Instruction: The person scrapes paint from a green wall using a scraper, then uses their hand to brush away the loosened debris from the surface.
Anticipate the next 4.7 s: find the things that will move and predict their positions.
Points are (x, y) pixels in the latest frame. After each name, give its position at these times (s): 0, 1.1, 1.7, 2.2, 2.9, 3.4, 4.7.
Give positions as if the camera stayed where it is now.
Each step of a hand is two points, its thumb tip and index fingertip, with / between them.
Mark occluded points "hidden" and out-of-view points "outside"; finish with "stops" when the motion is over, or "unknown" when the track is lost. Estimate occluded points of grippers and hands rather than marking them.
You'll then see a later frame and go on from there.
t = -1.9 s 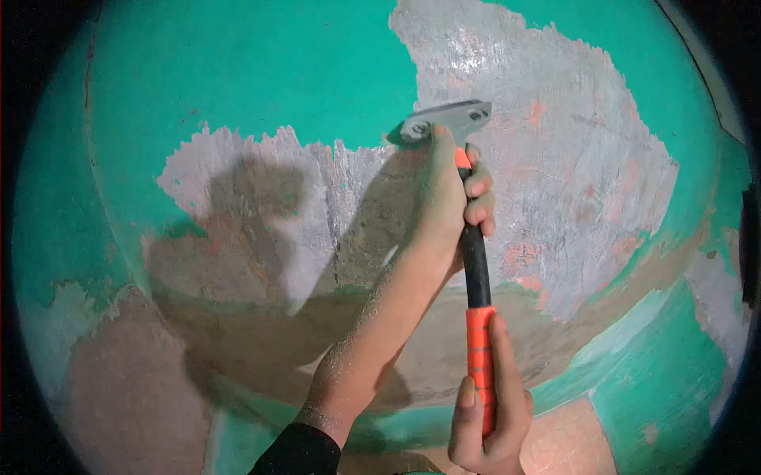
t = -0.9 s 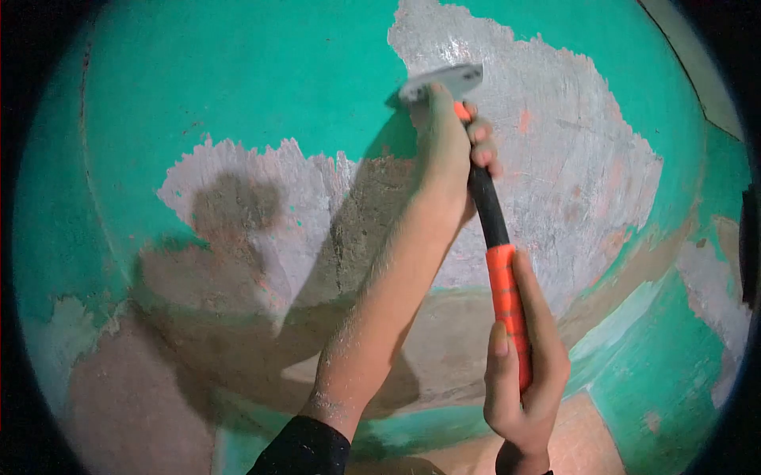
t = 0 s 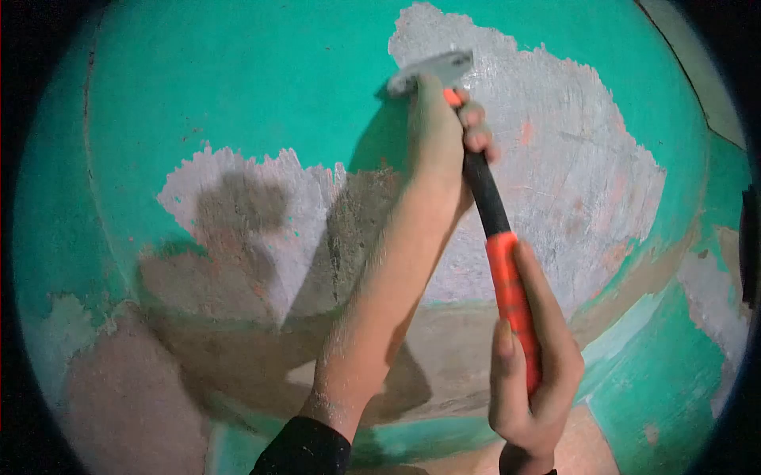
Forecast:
paint scraper with orange and black handle: (490, 199) (482, 199) (482, 182) (458, 307) (453, 320) (461, 314) (461, 305)
left hand: (426, 75)/(462, 95) (430, 79)/(464, 101) (430, 62)/(455, 81) (430, 189)/(459, 221) (429, 206)/(462, 236) (430, 192)/(464, 221) (433, 189)/(469, 214)
right hand: (507, 335)/(526, 263) (500, 340)/(519, 263) (500, 317)/(523, 239) (459, 402)/(478, 356) (448, 409)/(466, 371) (461, 407)/(486, 360) (466, 403)/(483, 354)

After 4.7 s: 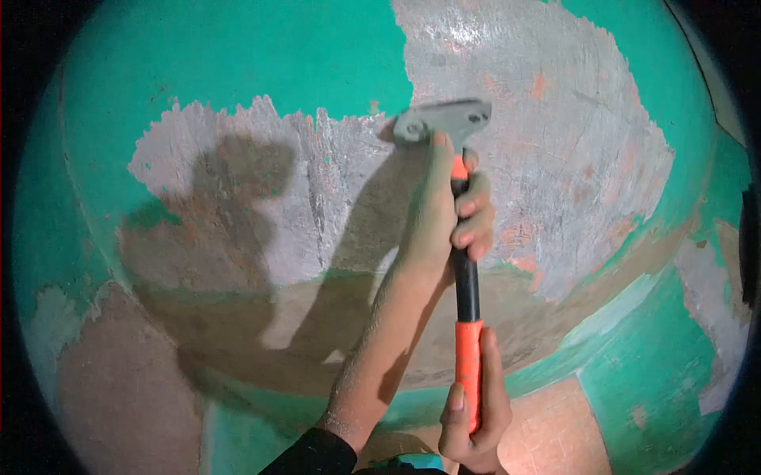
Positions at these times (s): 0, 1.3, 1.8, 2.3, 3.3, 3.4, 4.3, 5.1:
paint scraper with orange and black handle: (466, 277) (471, 285) (469, 276) (474, 267) (475, 260) (475, 268) (476, 267) (486, 250)
left hand: (434, 134)/(476, 167) (435, 141)/(480, 179) (431, 131)/(475, 168) (424, 113)/(473, 149) (429, 109)/(476, 148) (430, 117)/(476, 156) (425, 113)/(471, 149) (443, 102)/(478, 132)
right hand: (469, 394)/(490, 336) (472, 400)/(498, 344) (461, 392)/(496, 333) (465, 397)/(509, 335) (468, 391)/(501, 327) (473, 392)/(508, 328) (480, 395)/(508, 328) (488, 386)/(515, 321)

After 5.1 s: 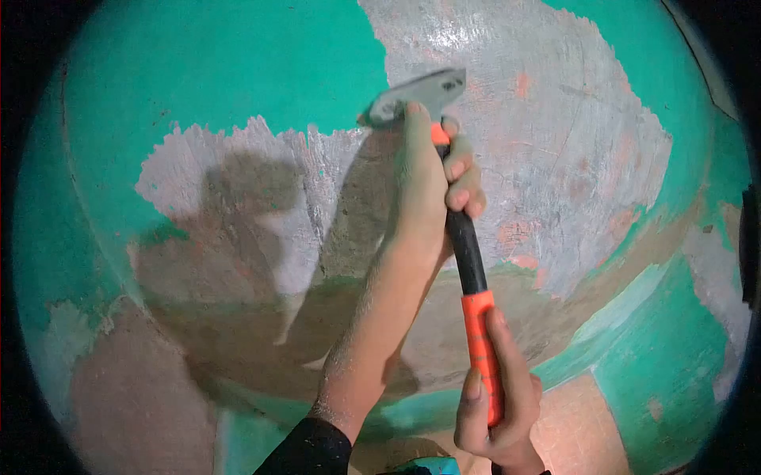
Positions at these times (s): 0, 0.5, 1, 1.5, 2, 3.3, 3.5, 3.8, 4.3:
paint scraper with orange and black handle: (467, 249) (463, 258) (458, 250) (462, 231) (457, 203) (451, 211) (445, 175) (437, 172) (422, 135)
left hand: (420, 111)/(456, 136) (415, 116)/(453, 144) (411, 105)/(452, 141) (405, 85)/(450, 116) (390, 54)/(434, 83) (396, 64)/(434, 94) (384, 33)/(425, 59) (381, 34)/(419, 60) (366, 6)/(408, 29)
right hand: (478, 382)/(502, 317) (474, 393)/(496, 329) (463, 386)/(492, 316) (471, 386)/(498, 310) (475, 369)/(494, 288) (467, 378)/(492, 288) (462, 355)/(489, 263) (459, 355)/(490, 257) (446, 339)/(478, 228)

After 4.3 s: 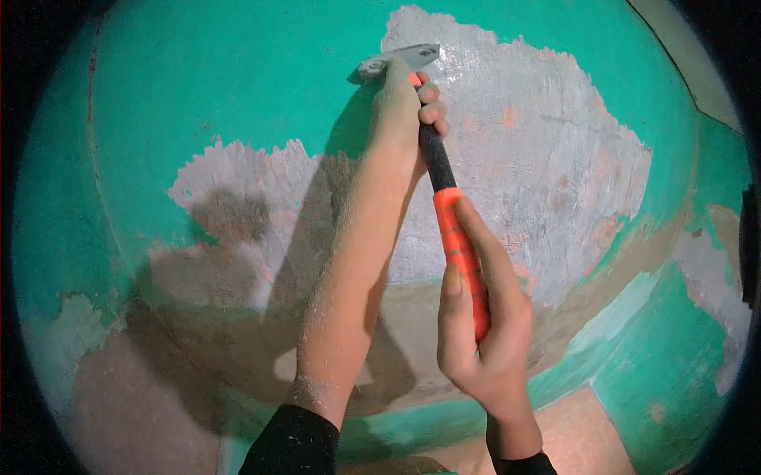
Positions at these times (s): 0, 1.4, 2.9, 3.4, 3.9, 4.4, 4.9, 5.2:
paint scraper with orange and black handle: (438, 162) (435, 258) (454, 274) (454, 265) (452, 274) (455, 281) (459, 267) (461, 266)
left hand: (393, 59)/(424, 79) (403, 143)/(433, 170) (418, 178)/(452, 203) (420, 170)/(454, 194) (417, 175)/(452, 200) (421, 187)/(454, 212) (422, 168)/(453, 190) (422, 166)/(454, 189)
right hand: (460, 292)/(476, 218) (443, 362)/(461, 307) (469, 367)/(464, 335) (470, 360)/(467, 321) (475, 358)/(484, 311) (473, 360)/(482, 316) (481, 351)/(489, 304) (484, 349)/(490, 302)

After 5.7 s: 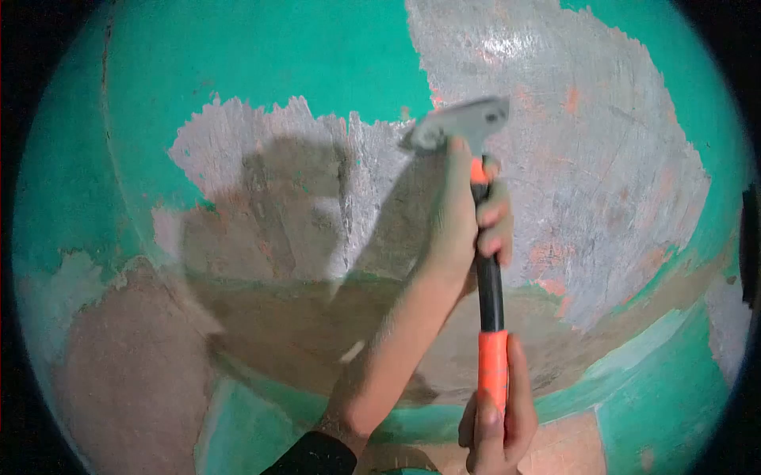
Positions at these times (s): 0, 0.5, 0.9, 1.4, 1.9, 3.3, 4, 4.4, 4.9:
paint scraper with orange and black handle: (489, 284) (493, 286) (488, 281) (492, 292) (490, 282) (484, 282) (490, 268) (485, 271) (484, 271)
left hand: (452, 133)/(496, 175) (451, 135)/(496, 176) (454, 134)/(495, 170) (452, 147)/(500, 186) (457, 137)/(497, 170) (449, 130)/(491, 164) (446, 110)/(493, 153) (454, 116)/(491, 153) (446, 112)/(489, 155)
right hand: (488, 406)/(513, 349) (499, 401)/(522, 336) (497, 405)/(516, 339) (499, 414)/(525, 344) (491, 407)/(516, 345) (484, 405)/(511, 339) (486, 410)/(515, 334) (489, 415)/(517, 333) (478, 417)/(519, 337)

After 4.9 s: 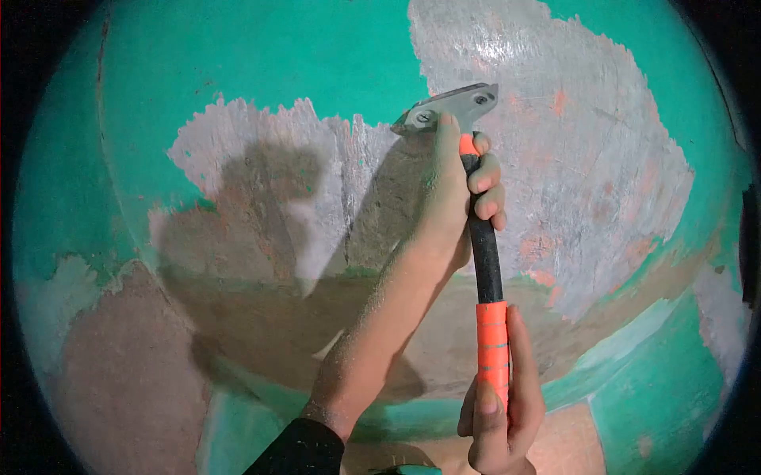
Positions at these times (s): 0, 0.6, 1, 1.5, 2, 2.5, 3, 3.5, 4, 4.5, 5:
paint scraper with orange and black handle: (486, 258) (480, 261) (477, 243) (486, 257) (484, 265) (474, 279) (459, 290) (444, 297) (436, 286) (445, 283) (452, 291)
left hand: (448, 117)/(486, 156) (457, 119)/(488, 155) (452, 104)/(483, 141) (463, 112)/(493, 153) (453, 123)/(491, 166) (447, 139)/(483, 178) (446, 154)/(475, 195) (431, 146)/(464, 180) (425, 132)/(455, 175) (429, 127)/(460, 175) (427, 135)/(465, 181)
right hand: (491, 388)/(518, 317) (478, 388)/(502, 323) (476, 381)/(505, 315) (489, 384)/(512, 315) (483, 390)/(508, 325) (476, 401)/(501, 342) (453, 401)/(480, 345) (438, 400)/(465, 347) (432, 397)/(456, 340) (434, 390)/(459, 337) (445, 391)/(468, 340)

